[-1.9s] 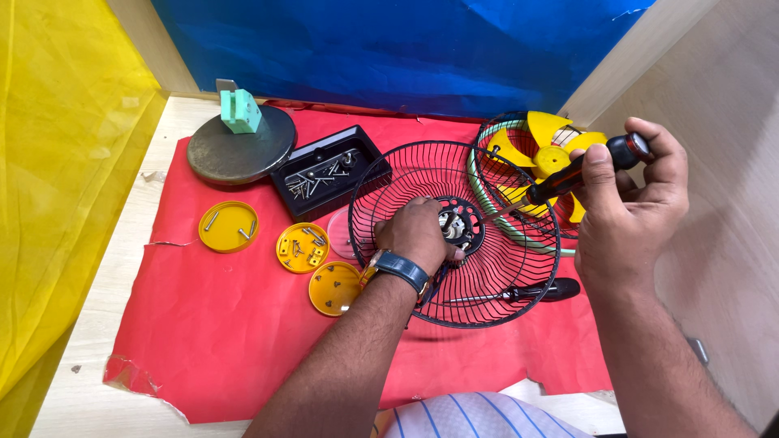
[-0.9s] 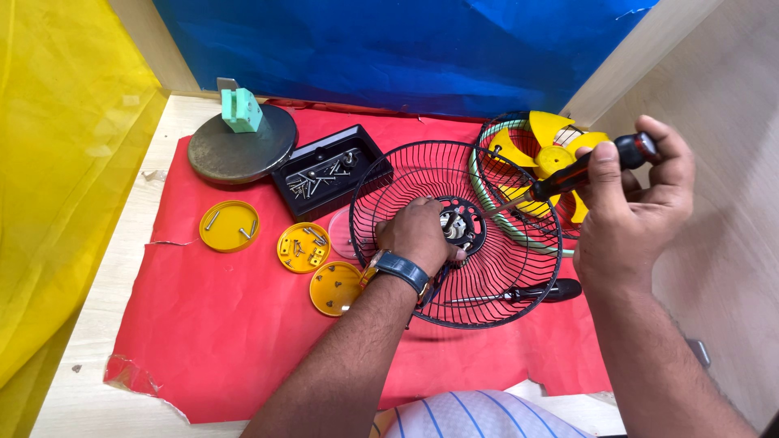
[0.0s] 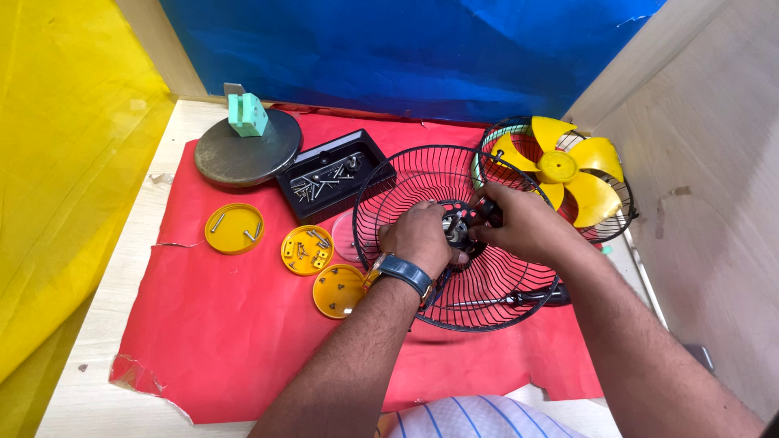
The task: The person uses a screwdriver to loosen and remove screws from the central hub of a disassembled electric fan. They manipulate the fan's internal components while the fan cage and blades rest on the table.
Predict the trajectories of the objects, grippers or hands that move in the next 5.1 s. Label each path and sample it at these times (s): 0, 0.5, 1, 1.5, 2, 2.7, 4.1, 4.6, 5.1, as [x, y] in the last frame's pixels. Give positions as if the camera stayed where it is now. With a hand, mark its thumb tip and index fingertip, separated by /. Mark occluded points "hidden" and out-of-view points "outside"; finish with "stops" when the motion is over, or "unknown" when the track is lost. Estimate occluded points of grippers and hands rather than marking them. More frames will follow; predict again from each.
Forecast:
screwdriver with red-black handle: [491, 213] [482, 223] [491, 214] [493, 216] [534, 251] [537, 256] [531, 248] stops
left hand: [466, 265]/[442, 218] [467, 264]/[441, 218] [466, 264]/[441, 217] [466, 265]/[441, 215] [468, 259]/[444, 219] [472, 238]/[465, 213] [470, 215]/[466, 208] [472, 218]/[469, 217] [468, 221]/[460, 225]
right hand: [474, 235]/[481, 203] [467, 239]/[472, 210] [472, 224]/[478, 202] [479, 234]/[480, 205] [474, 230]/[490, 209] [476, 232]/[483, 205] [478, 232]/[486, 210] [482, 219]/[490, 209] [478, 225]/[481, 214]

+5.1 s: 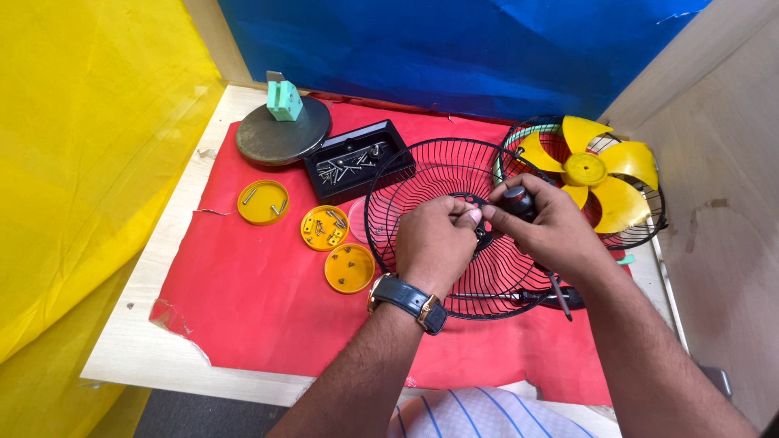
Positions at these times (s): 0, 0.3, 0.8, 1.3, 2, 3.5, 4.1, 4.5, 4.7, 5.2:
screwdriver with red-black handle: [538, 246] [531, 249] [514, 257] [507, 264] [505, 262] [508, 258] [516, 258] [518, 248] [522, 249] [496, 232]
yellow dish with dark screws: [349, 268] [349, 268] [349, 268] [349, 268] [350, 266] [335, 252] [341, 251] stops
yellow dish with mixed small parts: [325, 227] [325, 227] [325, 227] [325, 227] [325, 227] [302, 221] stops
small metal screw: [481, 211] [470, 218] [377, 235] hidden hidden hidden hidden hidden hidden [355, 249]
left hand: [477, 210]/[471, 214] [465, 218]/[459, 223] [375, 237]/[366, 234] [358, 274]/[359, 273] [358, 277]/[343, 264] [346, 252]/[340, 254] [356, 246]/[348, 243] [363, 224]/[364, 216] [364, 220]/[366, 210] [437, 222]/[430, 205]
right hand: [488, 215]/[493, 205] [476, 224]/[482, 214] [457, 233]/[465, 225] [450, 235]/[460, 227] [449, 232]/[458, 225] [451, 229]/[461, 222] [459, 230]/[469, 223] [465, 229]/[477, 219] [468, 227]/[479, 217] [466, 242]/[485, 229]

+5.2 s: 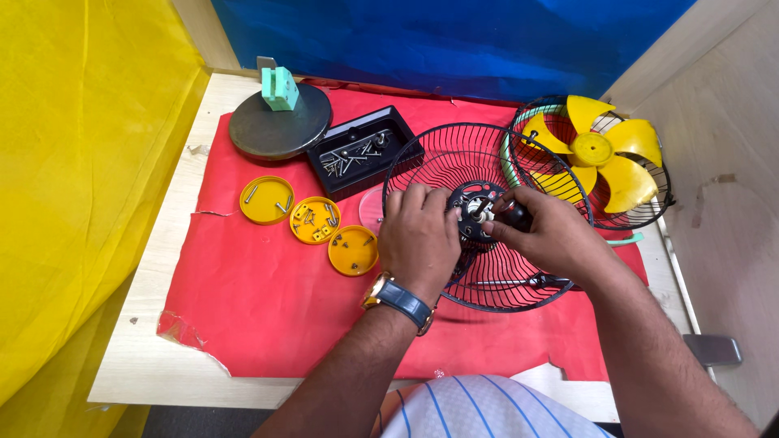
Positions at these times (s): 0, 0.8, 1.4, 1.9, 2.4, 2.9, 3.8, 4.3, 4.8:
screwdriver with red-black handle: [516, 218] [519, 214] [519, 211] [518, 209] [517, 209] [564, 231] [602, 155] [590, 156] [656, 226]
left hand: [456, 211]/[448, 193] [465, 246]/[451, 203] [464, 250]/[454, 218] [465, 250]/[454, 218] [464, 249]/[455, 219] [468, 248]/[455, 210] [477, 251]/[451, 209] [476, 249]/[453, 206] [483, 252]/[454, 197]
right hand: [486, 229]/[503, 215] [489, 227]/[502, 210] [492, 223]/[500, 208] [489, 222]/[498, 207] [488, 221]/[498, 206] [509, 197]/[519, 188] [663, 107]/[667, 106] [658, 121]/[661, 113] [647, 169]/[669, 157]

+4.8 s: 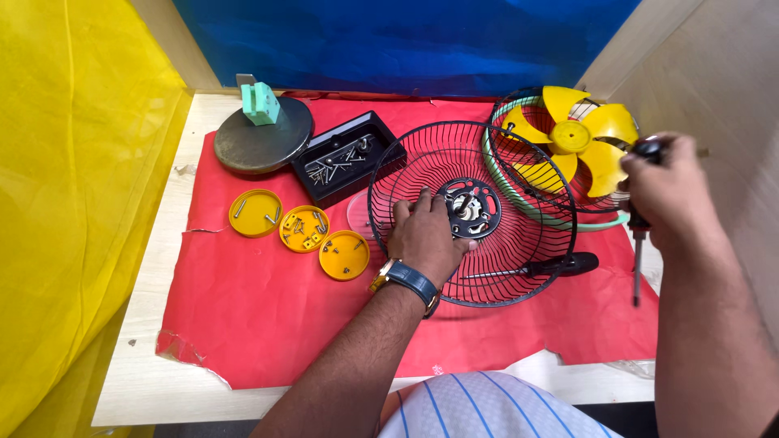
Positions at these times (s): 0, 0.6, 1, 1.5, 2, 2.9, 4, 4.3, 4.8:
screwdriver with red-black handle: [640, 213] [593, 224] [571, 224] [565, 240] [563, 246] stops
large black-handled screwdriver: [540, 268] [540, 268] [540, 268] [540, 268] [540, 268] [544, 270] [619, 298] [627, 274] [638, 258]
left hand: [472, 251]/[440, 199] [469, 249]/[438, 198] [460, 252]/[438, 201] [458, 248]/[437, 202] [381, 191]/[353, 195] [436, 230]/[375, 186] [476, 259]/[447, 209] stops
right hand: [627, 157]/[648, 144] [555, 219]/[576, 197] [550, 234]/[552, 209] [547, 245]/[543, 221] [577, 195]/[565, 210] [562, 234]/[547, 236] [593, 263]/[591, 276] [604, 233]/[599, 242] [623, 219]/[603, 234]

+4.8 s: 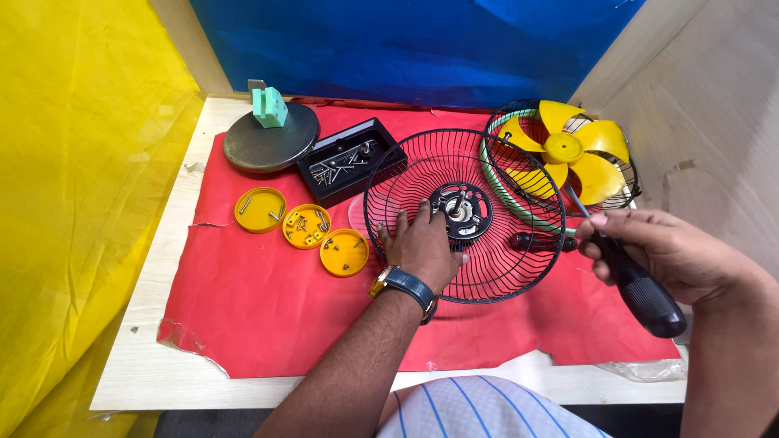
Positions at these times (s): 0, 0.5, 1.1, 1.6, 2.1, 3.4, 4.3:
large black-handled screwdriver: [615, 255] [566, 230] [556, 211] [551, 205] [558, 200] [516, 186] [500, 176]
left hand: [464, 263]/[439, 217] [465, 266]/[437, 213] [480, 262]/[438, 220] [484, 259]/[436, 216] [478, 255]/[435, 212] [450, 244]/[431, 224] [446, 244]/[428, 222]
right hand: [602, 219]/[583, 235] [569, 206]/[529, 199] [549, 189]/[523, 220] [601, 160]/[519, 210] [550, 165]/[515, 215] [476, 192]/[484, 194] [464, 179]/[475, 194]

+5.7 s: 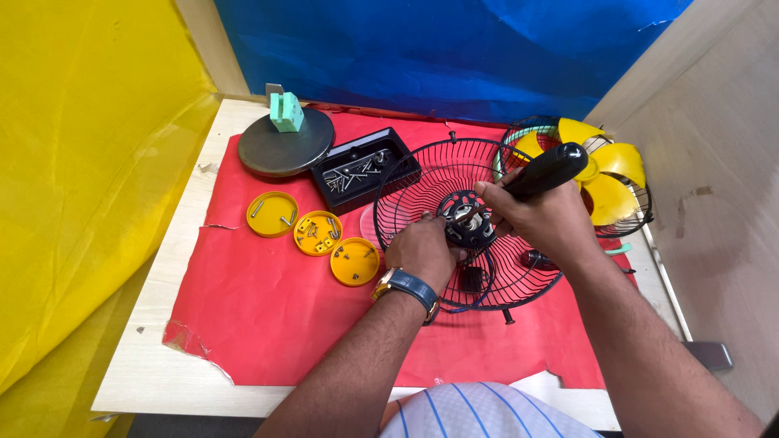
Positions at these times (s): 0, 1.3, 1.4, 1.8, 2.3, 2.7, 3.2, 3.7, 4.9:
large black-handled screwdriver: [519, 189] [498, 175] [489, 175] [480, 173] [478, 172] [492, 166] [511, 158] [515, 162] [521, 160]
left hand: [462, 256]/[443, 235] [474, 212]/[462, 222] [472, 213]/[461, 224] [474, 242]/[443, 218] [461, 266]/[431, 195] [455, 257]/[436, 210] [456, 253]/[442, 218] [474, 273]/[452, 205] [478, 276]/[454, 205]
right hand: [480, 189]/[494, 203] [460, 190]/[478, 146] [474, 186]/[490, 115] [491, 162]/[483, 120] [484, 158]/[488, 118] [498, 138]/[513, 103] [524, 124]/[545, 98] [541, 127]/[550, 103] [540, 128]/[559, 93]

